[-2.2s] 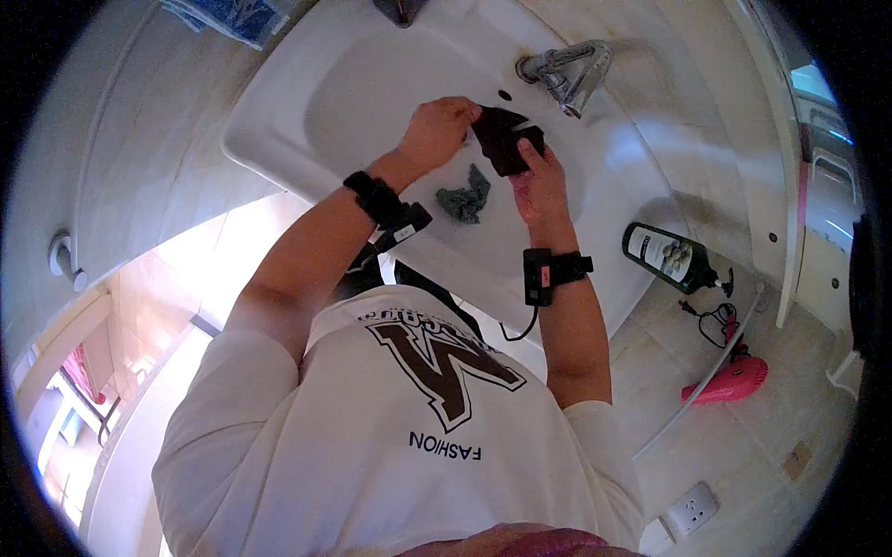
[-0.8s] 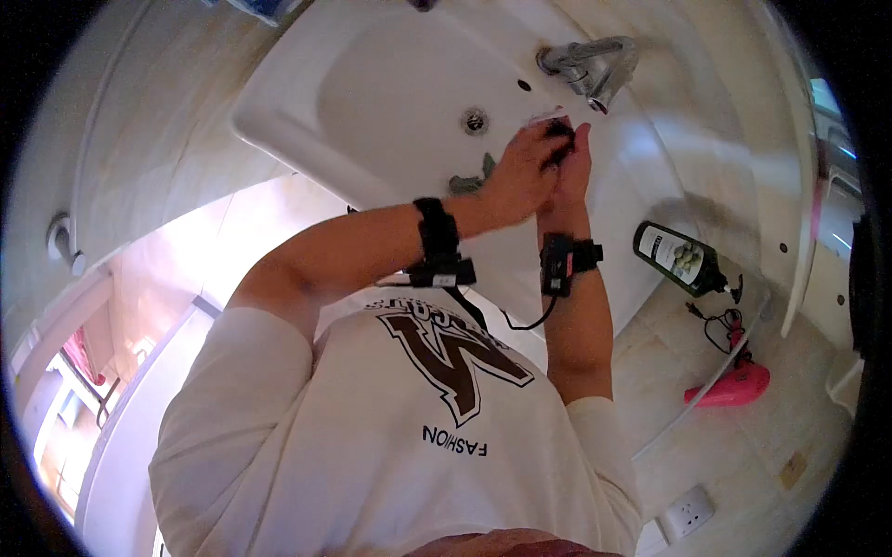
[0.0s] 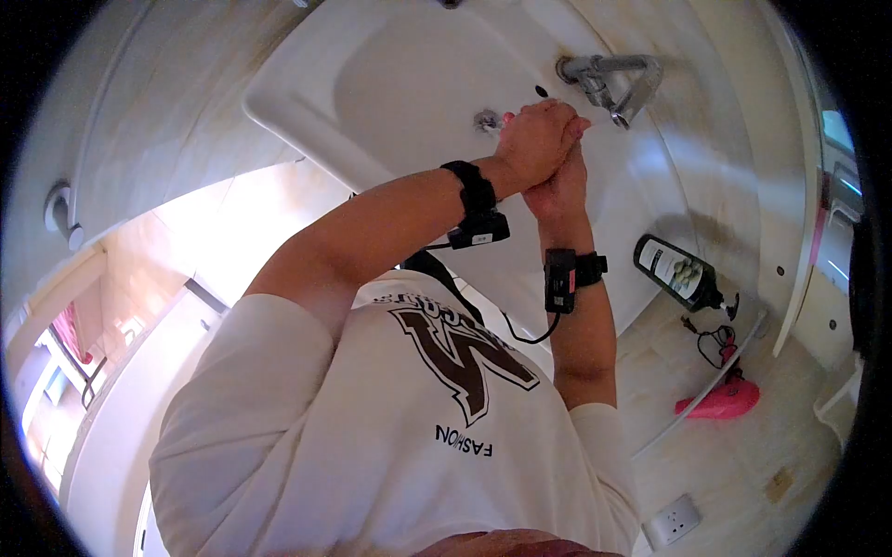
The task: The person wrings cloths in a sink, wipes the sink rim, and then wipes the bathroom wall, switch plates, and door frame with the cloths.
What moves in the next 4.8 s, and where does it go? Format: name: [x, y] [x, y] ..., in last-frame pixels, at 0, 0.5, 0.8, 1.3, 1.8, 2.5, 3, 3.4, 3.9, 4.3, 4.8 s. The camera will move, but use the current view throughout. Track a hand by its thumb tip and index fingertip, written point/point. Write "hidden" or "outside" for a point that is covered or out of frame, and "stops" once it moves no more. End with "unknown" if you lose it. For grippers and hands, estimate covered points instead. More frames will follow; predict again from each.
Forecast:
dark brown cloth: [555, 157] [539, 162] [543, 136] [549, 152] [606, 231] [599, 271] stops
green cloth: [501, 190] [501, 190] [501, 190] [501, 190] [503, 188] [585, 159] [556, 136] [563, 129] [544, 134] [531, 138] [517, 142]
left hand: [582, 128]/[572, 122] [558, 123]/[543, 124] [539, 99]/[547, 117] [540, 151]/[552, 119] [493, 204]/[500, 182] [575, 153]/[580, 139] [554, 119]/[557, 100] [567, 123]/[568, 97] [594, 128]/[585, 119] [543, 99]/[530, 115] [529, 119]/[519, 131]
right hand: [572, 126]/[541, 105] [563, 134]/[528, 121] [578, 132]/[539, 117] [565, 131]/[558, 125] [610, 210]/[617, 208] [596, 184]/[594, 174] [575, 123]/[551, 103] [577, 120]/[555, 99] [585, 124]/[552, 103] [609, 129]/[600, 120] [625, 113]/[622, 104]

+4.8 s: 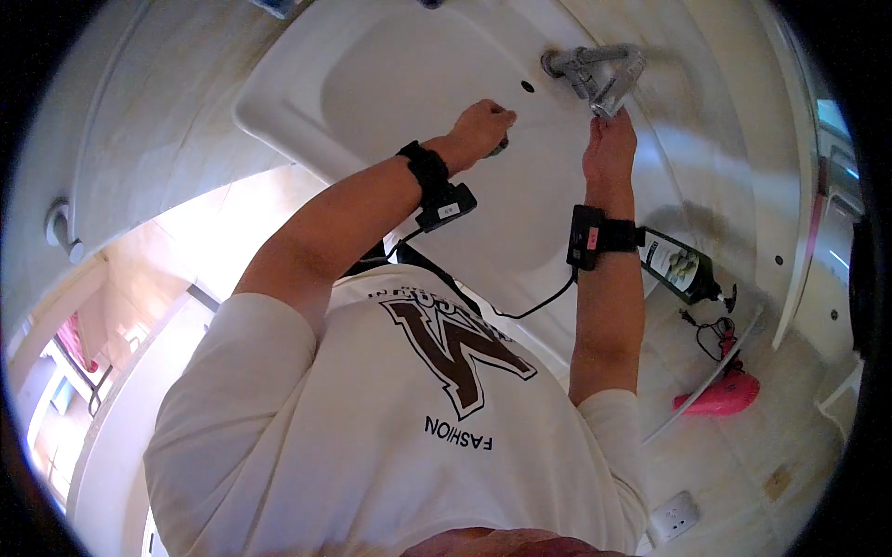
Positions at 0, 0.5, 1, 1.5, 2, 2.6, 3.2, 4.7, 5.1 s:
green cloth: [499, 139] [530, 174] [600, 235] [596, 243] [613, 255] [608, 245] [602, 233] [576, 257] [603, 273]
chrome faucet handle: [619, 84] [613, 103] stops
left hand: [513, 115]/[503, 128] [541, 156]/[538, 155] [589, 209]/[603, 177] [584, 199]/[590, 151] [563, 209]/[555, 154] [600, 239]/[622, 233] [562, 229]/[573, 208] [544, 236]/[545, 222] [575, 241]/[578, 219]
right hand: [610, 104]/[607, 95] [611, 132]/[609, 120] [615, 199]/[596, 175] [599, 205]/[589, 188] [606, 209]/[596, 215] [587, 260]/[584, 261] [587, 221]/[602, 196] [564, 243]/[588, 204] [605, 255]/[590, 236]

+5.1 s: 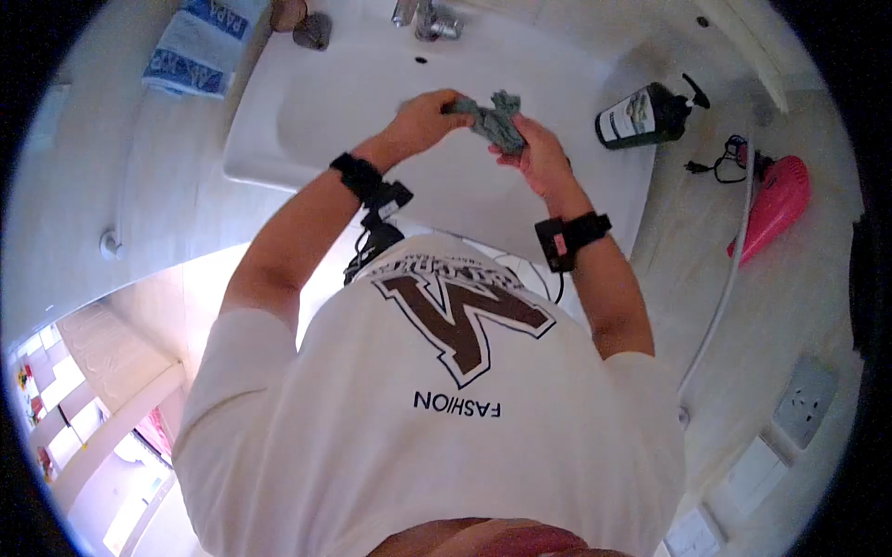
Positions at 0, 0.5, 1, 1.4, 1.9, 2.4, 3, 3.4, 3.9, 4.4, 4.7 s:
green cloth: [492, 121] [512, 120] [494, 123] [506, 113] [555, 151] [474, 172] [507, 157] [502, 151] [469, 104] [446, 193] [455, 144]
left hand: [468, 122]/[466, 108] [467, 114]/[473, 100] [475, 102]/[477, 100] [488, 94]/[470, 86] [538, 161]/[536, 147] [492, 199]/[491, 186] [491, 155]/[496, 139] [467, 0]/[526, 7] [430, 12]/[481, 20] outside [445, 13]/[487, 11]
right hand: [512, 121]/[498, 119] [546, 118]/[524, 108] [530, 131]/[526, 123] [542, 131]/[549, 124] [538, 135]/[532, 122] [460, 195]/[438, 158] [496, 159]/[499, 123] [567, 126]/[518, 101] [474, 154]/[459, 123] [466, 214]/[452, 204] [502, 149]/[477, 114]

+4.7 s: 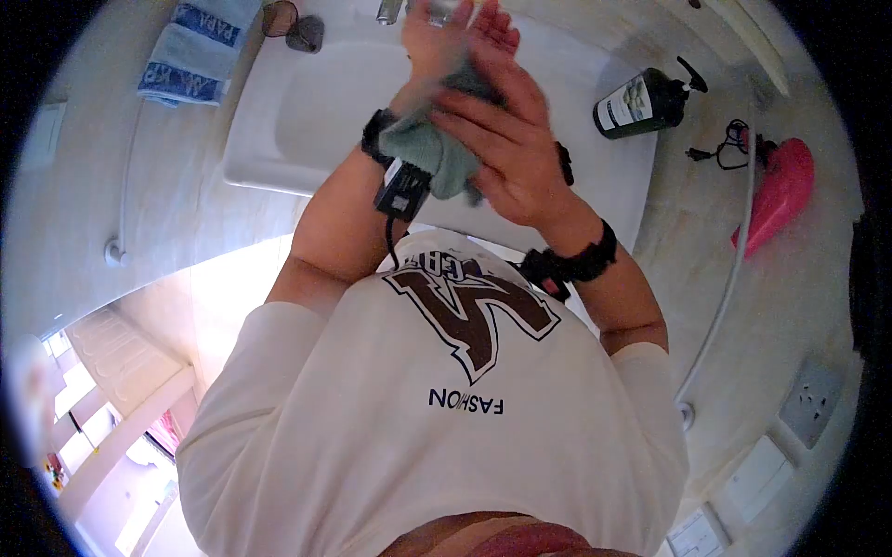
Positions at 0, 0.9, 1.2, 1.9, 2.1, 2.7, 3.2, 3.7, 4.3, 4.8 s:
dark brown cloth: [563, 162] [563, 162] [563, 162] [563, 162] [563, 162] [587, 175] [543, 127] [498, 96] [524, 105] [556, 108]
green cloth: [439, 136] [458, 109] [496, 175] [486, 147] [399, 126] [372, 190] [392, 166] [447, 163] [421, 187] [507, 185]
left hand: [428, 7]/[470, 3] [517, 95]/[536, 103] [517, 192]/[528, 173] [481, 133]/[492, 113] [384, 112]/[399, 111] [343, 210]/[353, 189] [411, 143]/[397, 141] [475, 124]/[471, 111] [462, 148]/[459, 124] [490, 164]/[500, 153]
right hand: [487, 139]/[459, 106] [456, 109]/[467, 95] [484, 136]/[477, 134] [539, 159]/[516, 148] [568, 172]/[570, 161] [571, 203]/[570, 181] [556, 148]/[548, 114] [514, 107]/[503, 82] [509, 114]/[506, 106] [562, 100]/[552, 96]

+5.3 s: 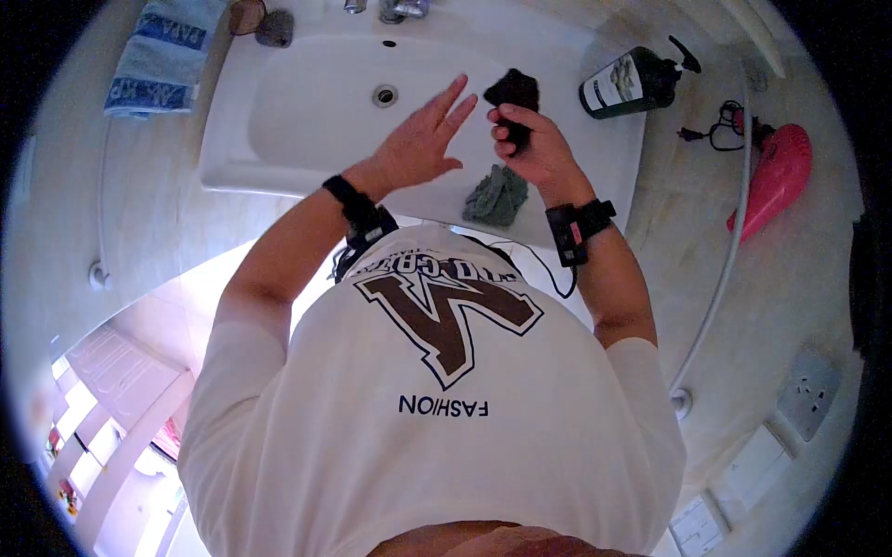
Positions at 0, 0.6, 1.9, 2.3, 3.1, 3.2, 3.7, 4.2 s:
dark brown cloth: [513, 106] hidden hidden [436, 86] [403, 87] [388, 113] [517, 122] [590, 220]
left hand: [458, 152]/[477, 100] [423, 83]/[432, 64] [434, 82]/[434, 72] [422, 99]/[420, 97] [399, 77]/[402, 79] [388, 91]/[384, 85] [505, 196]/[527, 178] [408, 189]/[407, 160]
right hand: [505, 107]/[498, 107] [422, 95]/[421, 68] [434, 93]/[440, 84] [439, 90]/[432, 69] [489, 105]/[474, 114] [496, 108]/[481, 114] [511, 106]/[487, 96] [564, 235]/[566, 212]

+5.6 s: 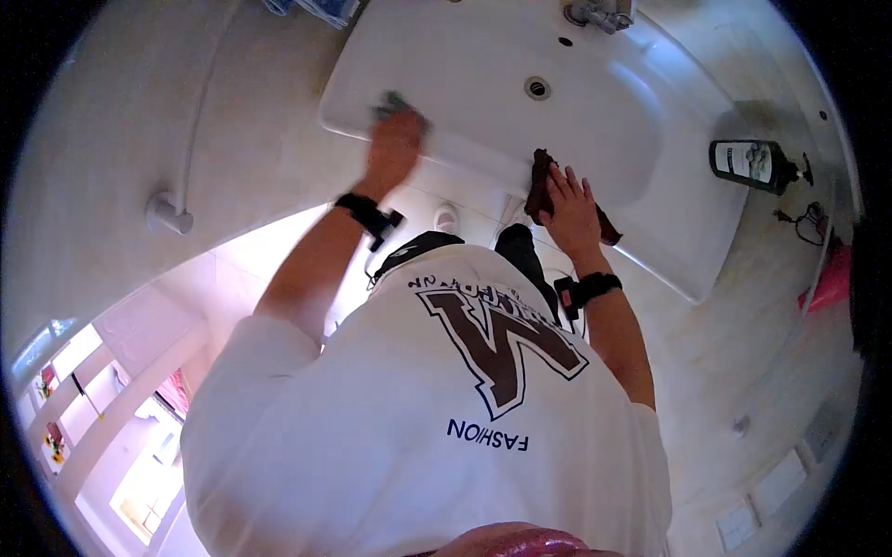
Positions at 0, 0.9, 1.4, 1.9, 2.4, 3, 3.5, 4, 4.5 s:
green cloth: [400, 114] [399, 1] [388, 104] [388, 124] [418, 141] [432, 146] [419, 137] [417, 131] [371, 111]
left hand: [419, 139]/[422, 129] [408, 30]/[410, 6] [386, 99]/[389, 92] [365, 108]/[379, 101] [406, 148]/[399, 116] [409, 117]/[428, 110] [382, 126]/[371, 101] [437, 161]/[439, 124] [396, 127]/[389, 97]

